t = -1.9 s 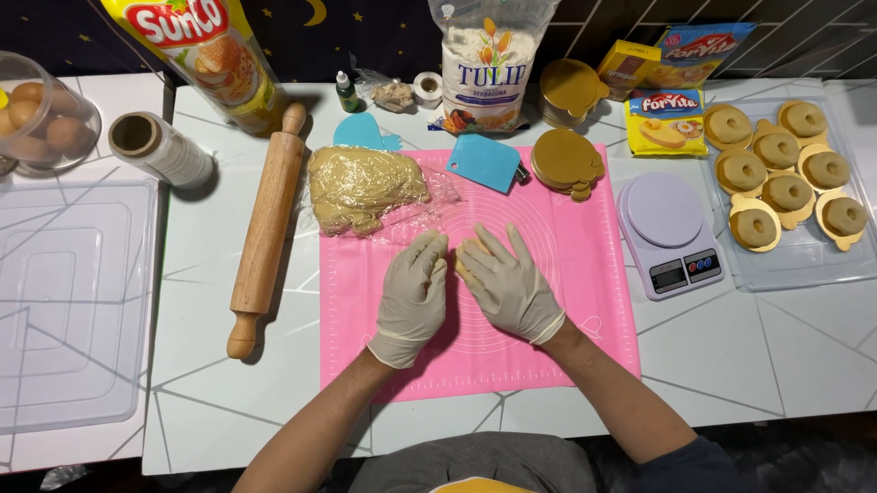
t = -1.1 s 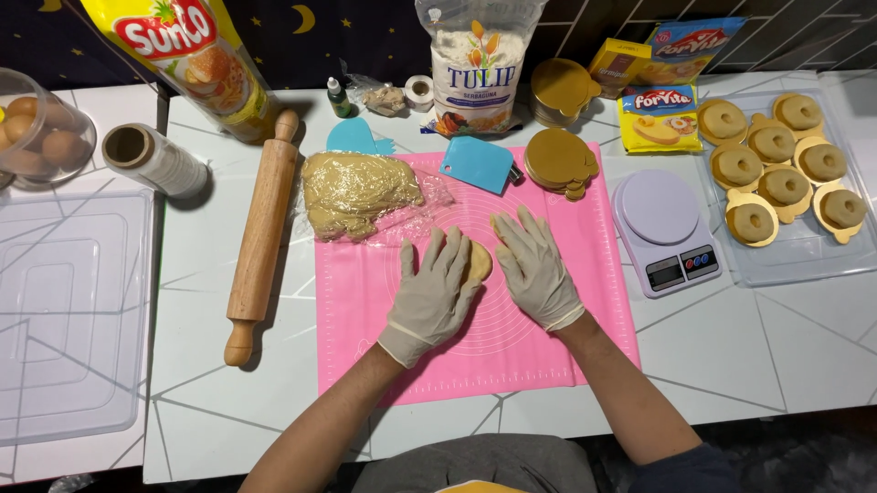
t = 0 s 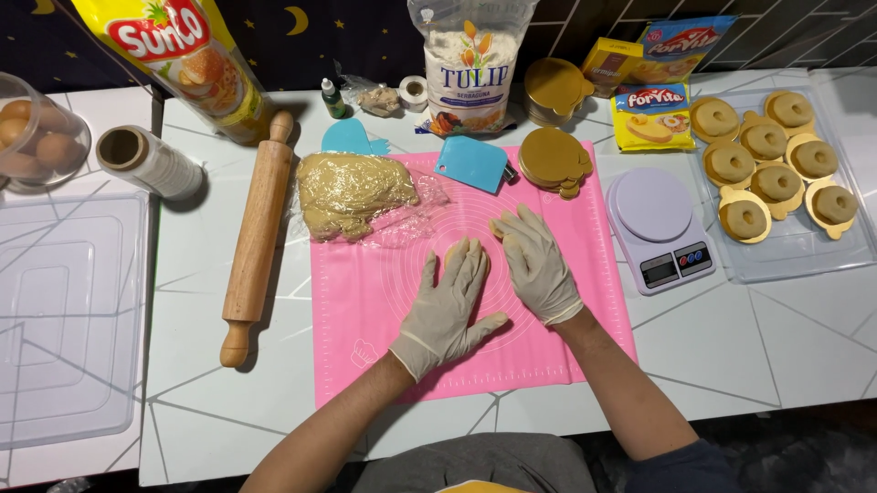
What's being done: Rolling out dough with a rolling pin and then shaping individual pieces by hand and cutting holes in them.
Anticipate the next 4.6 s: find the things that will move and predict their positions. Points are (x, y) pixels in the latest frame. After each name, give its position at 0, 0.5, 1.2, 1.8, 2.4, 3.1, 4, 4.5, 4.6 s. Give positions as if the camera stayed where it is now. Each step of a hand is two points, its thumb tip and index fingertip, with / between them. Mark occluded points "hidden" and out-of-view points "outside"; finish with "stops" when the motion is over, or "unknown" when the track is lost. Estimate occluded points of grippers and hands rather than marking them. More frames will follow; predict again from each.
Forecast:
left hand: (506, 320)/(486, 257) (469, 289)/(460, 241) (433, 263)/(434, 243) (454, 282)/(453, 251) (463, 282)/(453, 248) (493, 321)/(480, 259) (502, 319)/(486, 258) (501, 307)/(487, 253) (498, 300)/(486, 251)
right hand: (503, 243)/(492, 229) (493, 259)/(480, 238) (459, 277)/(448, 253) (471, 266)/(464, 234) (476, 276)/(465, 246) (497, 258)/(493, 226) (498, 252)/(491, 227) stops

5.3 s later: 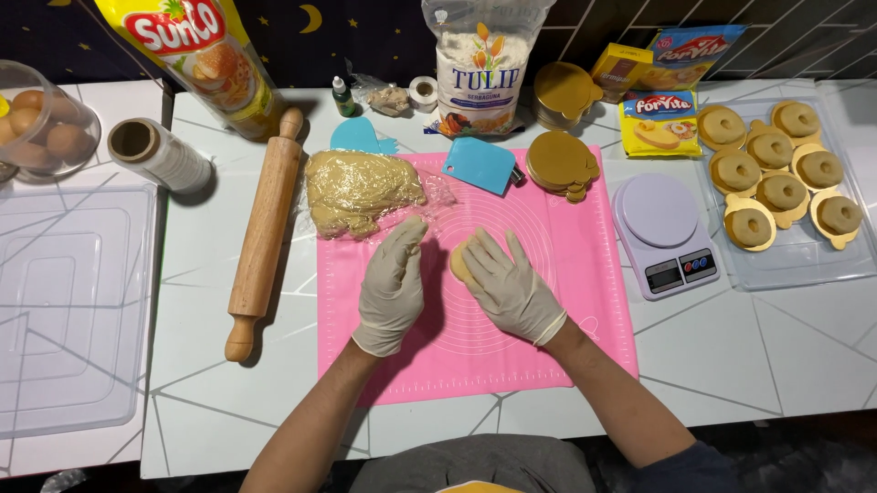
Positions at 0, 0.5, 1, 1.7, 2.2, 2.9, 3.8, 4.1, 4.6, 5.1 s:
left hand: (417, 251)/(425, 227) (423, 256)/(434, 231) (423, 257)/(434, 232) (479, 307)/(476, 263) (499, 324)/(491, 265) (487, 296)/(478, 255) (486, 295)/(478, 251) (475, 284)/(470, 245) (417, 256)/(420, 223) (457, 274)/(457, 236)
right hand: (467, 284)/(463, 250) (459, 284)/(456, 255) (457, 299)/(449, 266) (522, 247)/(512, 223) (520, 247)/(508, 227) (513, 251)/(502, 234) (500, 260)/(495, 232) (498, 259)/(493, 234) (460, 300)/(460, 254) (460, 302)/(458, 264)

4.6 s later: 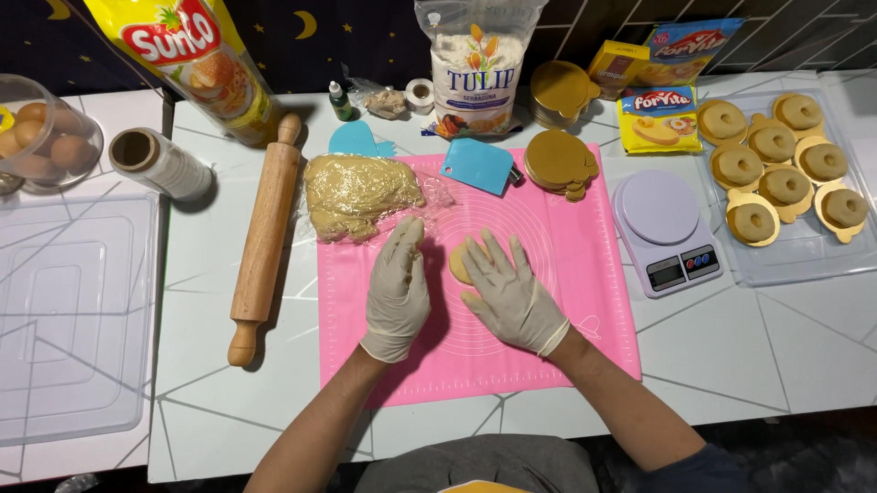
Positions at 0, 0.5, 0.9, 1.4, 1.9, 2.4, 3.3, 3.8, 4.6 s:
small metal tube cutter: (517, 177) (517, 177) (517, 177) (536, 191) (546, 148) (501, 252) (475, 263) stops
blue rectangular dough scraper: (478, 166) (478, 166) (478, 166) (488, 183) stops
left hand: (415, 258)/(417, 225) (455, 275)/(455, 237) (488, 313)/(479, 260) (445, 271)/(447, 237) (467, 287)/(470, 259) (445, 267)/(444, 243) (438, 273)/(437, 245) stops
right hand: (460, 300)/(458, 255) (459, 303)/(457, 265) (502, 190)/(520, 163) (523, 203)/(540, 187) (550, 151)/(554, 134) (501, 244)/(508, 221) (480, 273)/(466, 246) (491, 268)/(475, 246) (483, 270)/(469, 251)

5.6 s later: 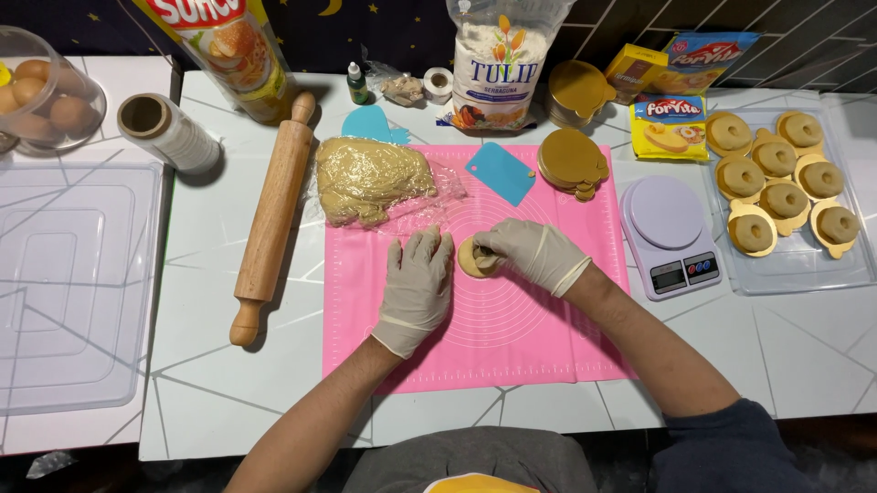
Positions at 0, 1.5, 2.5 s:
small metal tube cutter: (482, 252) (471, 253) (505, 180)
left hand: (448, 260)/(450, 234) (480, 276)/(454, 233) (421, 234)/(420, 228)
right hand: (486, 270)/(475, 254) (483, 240)/(472, 229) (512, 173)/(505, 175)

